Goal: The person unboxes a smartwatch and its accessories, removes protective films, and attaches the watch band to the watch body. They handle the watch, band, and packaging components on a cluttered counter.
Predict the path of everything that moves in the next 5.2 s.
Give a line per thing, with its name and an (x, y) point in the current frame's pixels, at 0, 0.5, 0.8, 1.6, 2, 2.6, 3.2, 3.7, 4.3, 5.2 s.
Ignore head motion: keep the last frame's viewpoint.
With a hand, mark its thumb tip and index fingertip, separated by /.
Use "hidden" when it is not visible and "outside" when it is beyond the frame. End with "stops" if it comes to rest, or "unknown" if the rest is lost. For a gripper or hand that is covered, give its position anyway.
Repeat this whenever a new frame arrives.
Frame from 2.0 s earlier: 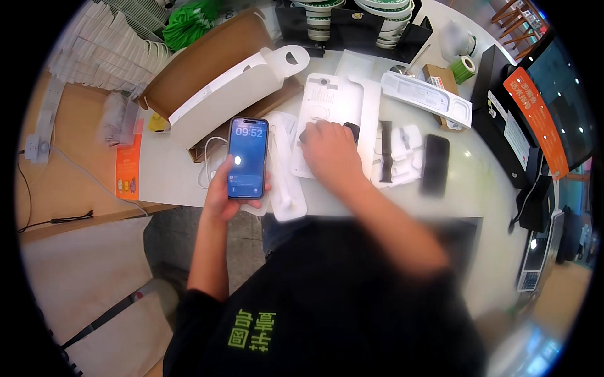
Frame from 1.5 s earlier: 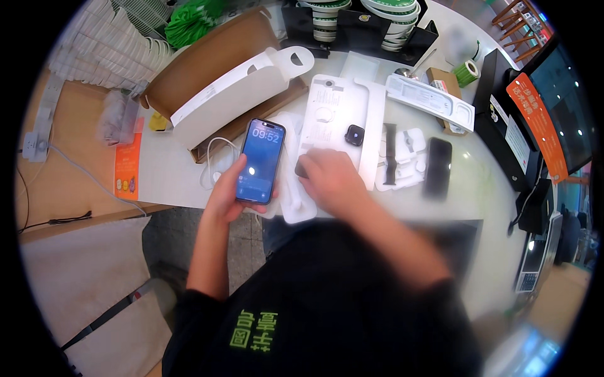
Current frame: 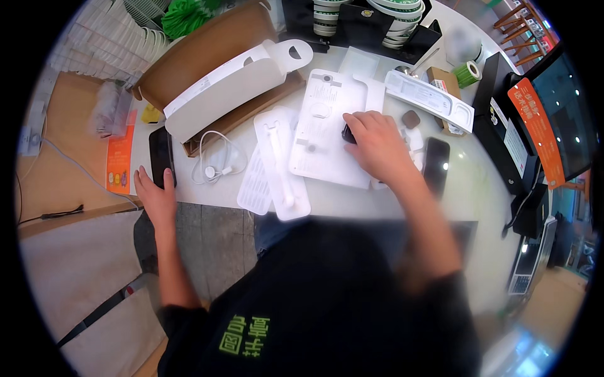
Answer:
smartwatch body: (349, 134) (345, 132) (339, 131) (339, 132) (337, 132) (334, 127) (335, 124) (332, 123) (329, 129) (328, 136)
left hand: (165, 170)/(140, 167) (301, 188)/(303, 169) (308, 168)/(309, 152) (310, 171)/(311, 155) (310, 171)/(311, 155) (317, 164)/(319, 148) (326, 166)/(327, 154) (333, 167)/(336, 155) (309, 162)/(312, 152) (320, 150)/(322, 130)
right hand: (352, 144)/(349, 119) (348, 143)/(348, 128) (354, 144)/(344, 137) (345, 143)/(344, 129) (346, 145)/(343, 129) (343, 129)/(341, 115) (354, 129)/(347, 124) (348, 136)/(342, 125) (339, 138)/(334, 127) (418, 170)/(422, 157)

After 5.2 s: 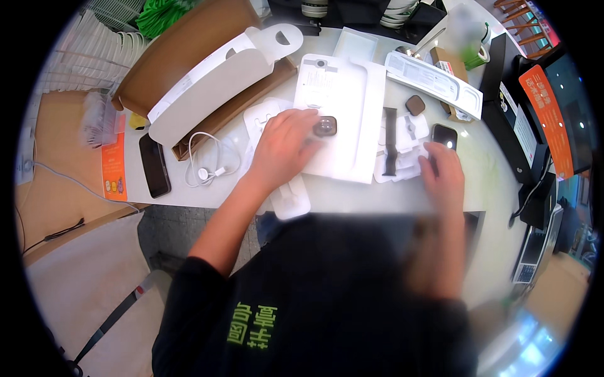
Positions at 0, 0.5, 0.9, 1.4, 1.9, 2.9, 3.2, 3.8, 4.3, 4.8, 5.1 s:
smartwatch body: (325, 126) (326, 131) (324, 131) (321, 133) (320, 134) (322, 135) (331, 130) (336, 122) (341, 119) stops
dark watch band: (390, 141) (390, 141) (390, 141) (390, 141) (390, 141) (391, 120) (402, 151) (406, 167) (394, 176) (389, 166) (384, 173)
left hand: (317, 142)/(317, 121) (317, 142)/(319, 127) (317, 140)/(318, 125) (312, 142)/(315, 128) (311, 143)/(316, 126) (311, 144)/(319, 129) (313, 140)/(326, 127) (324, 133)/(332, 119) (343, 151)/(346, 128) (369, 187)/(377, 170) (367, 186)/(372, 175)
right hand: (423, 159)/(427, 146) (364, 167)/(364, 150) (333, 141)/(334, 130) (330, 144)/(333, 132) (329, 144)/(332, 130) (393, 124)/(401, 110) (413, 135)/(414, 120) (421, 150)/(418, 134) (410, 156)/(404, 139) (403, 155)/(396, 142) (397, 162)/(389, 149)

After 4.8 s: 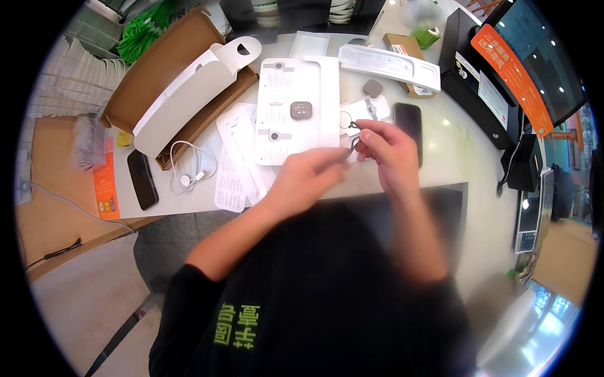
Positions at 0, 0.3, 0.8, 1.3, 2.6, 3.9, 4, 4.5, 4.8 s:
dark watch band: (352, 146) (348, 153) (339, 163) (343, 177) (346, 164) (337, 170) (337, 170) (330, 156) (319, 135)
left hand: (337, 169)/(344, 154) (335, 169)/(339, 159) (338, 187)/(344, 173) (332, 199)/(345, 182) (320, 162)/(326, 171) (319, 171)/(329, 169) (318, 171)/(329, 169) (309, 155)/(316, 148) (308, 159)/(307, 135)
right hand: (364, 133)/(357, 124) (359, 141)/(351, 132) (350, 186)/(355, 170) (358, 188)/(360, 179) (395, 154)/(388, 158) (345, 184)/(342, 165) (345, 183)/(342, 165) (347, 163)/(348, 149) (333, 133)/(330, 119)

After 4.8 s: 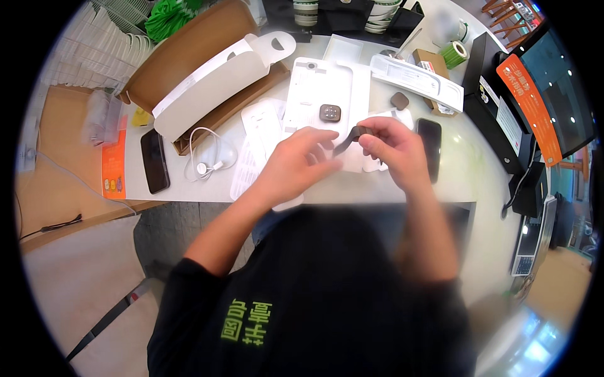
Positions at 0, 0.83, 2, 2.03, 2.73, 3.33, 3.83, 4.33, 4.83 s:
dark watch band: (347, 140) (326, 108) (327, 107) (328, 108) (332, 120) (334, 109) (329, 129) (330, 132) (324, 138)
left hand: (333, 162)/(334, 139) (304, 121)/(306, 111) (307, 120)/(306, 111) (308, 122)/(307, 113) (309, 132)/(308, 123) (311, 115)/(310, 104) (304, 130)/(311, 115) (301, 138)/(312, 126) (298, 138)/(306, 127)
right hand: (362, 141)/(359, 126) (345, 123)/(337, 96) (349, 114)/(349, 97) (349, 116)/(351, 100) (350, 127)/(350, 111) (351, 113)/(351, 105) (338, 138)/(346, 127) (338, 123)/(334, 106) (334, 129)/(333, 111)

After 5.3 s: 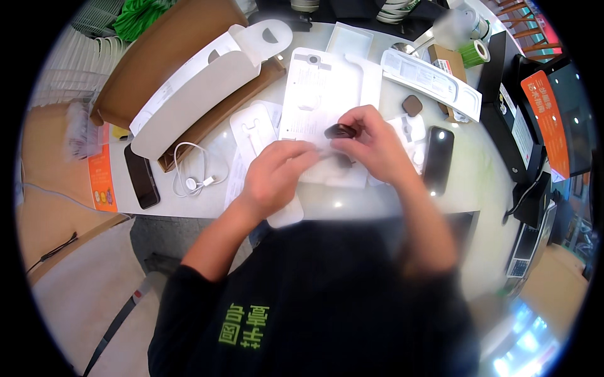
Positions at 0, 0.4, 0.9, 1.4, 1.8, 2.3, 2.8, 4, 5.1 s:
smartwatch body: (341, 132) (355, 157) (358, 153) (359, 162) (362, 174) (364, 186) (364, 193) (360, 173) (362, 189)
dark watch band: (335, 156) (334, 171) (328, 172) (337, 182) (339, 189) (338, 197) (336, 201) (325, 191) (315, 199)
left hand: (301, 159)/(315, 153) (307, 169)/(320, 162) (305, 174)/(322, 151) (307, 180)/(324, 164) (305, 186)/(320, 186) (306, 193)/(317, 198) (315, 205)/(321, 208) (303, 182)/(311, 171) (304, 197)/(306, 188)
right hand: (337, 143)/(345, 126) (346, 171)/(352, 141) (347, 171)/(346, 126) (350, 179)/(344, 132) (348, 185)/(341, 158) (347, 194)/(343, 169) (346, 199)/(341, 176) (346, 187)/(340, 153) (339, 208)/(337, 166)

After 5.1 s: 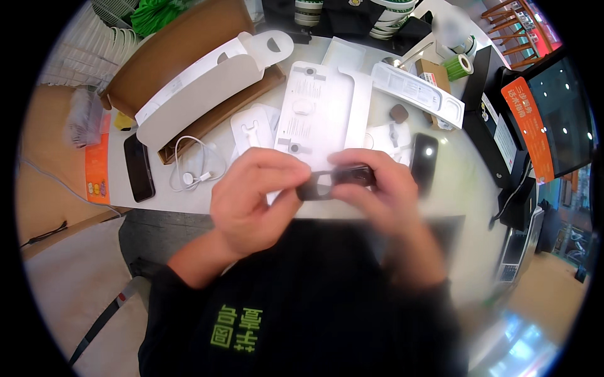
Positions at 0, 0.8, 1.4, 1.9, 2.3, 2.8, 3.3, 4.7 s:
smartwatch body: (353, 175) (349, 165) (353, 193) (343, 198) (341, 196) (343, 177) (333, 160) (320, 117)
dark watch band: (310, 187) (308, 177) (328, 200) (337, 211) (338, 209) (338, 187) (327, 183) (308, 161)
left hand: (299, 186)/(302, 174) (295, 180)/(297, 164) (306, 206)/(316, 197) (316, 208)/(327, 212) (313, 206)/(329, 215) (328, 200)/(326, 168) (326, 181)/(322, 161) (310, 135)/(307, 99)
right hand: (331, 197)/(330, 157) (331, 186)/(330, 134) (334, 195)/(332, 171) (332, 199)/(322, 176) (337, 189)/(326, 169) (338, 176)/(329, 149) (337, 167)/(327, 132) (333, 160)/(334, 141)

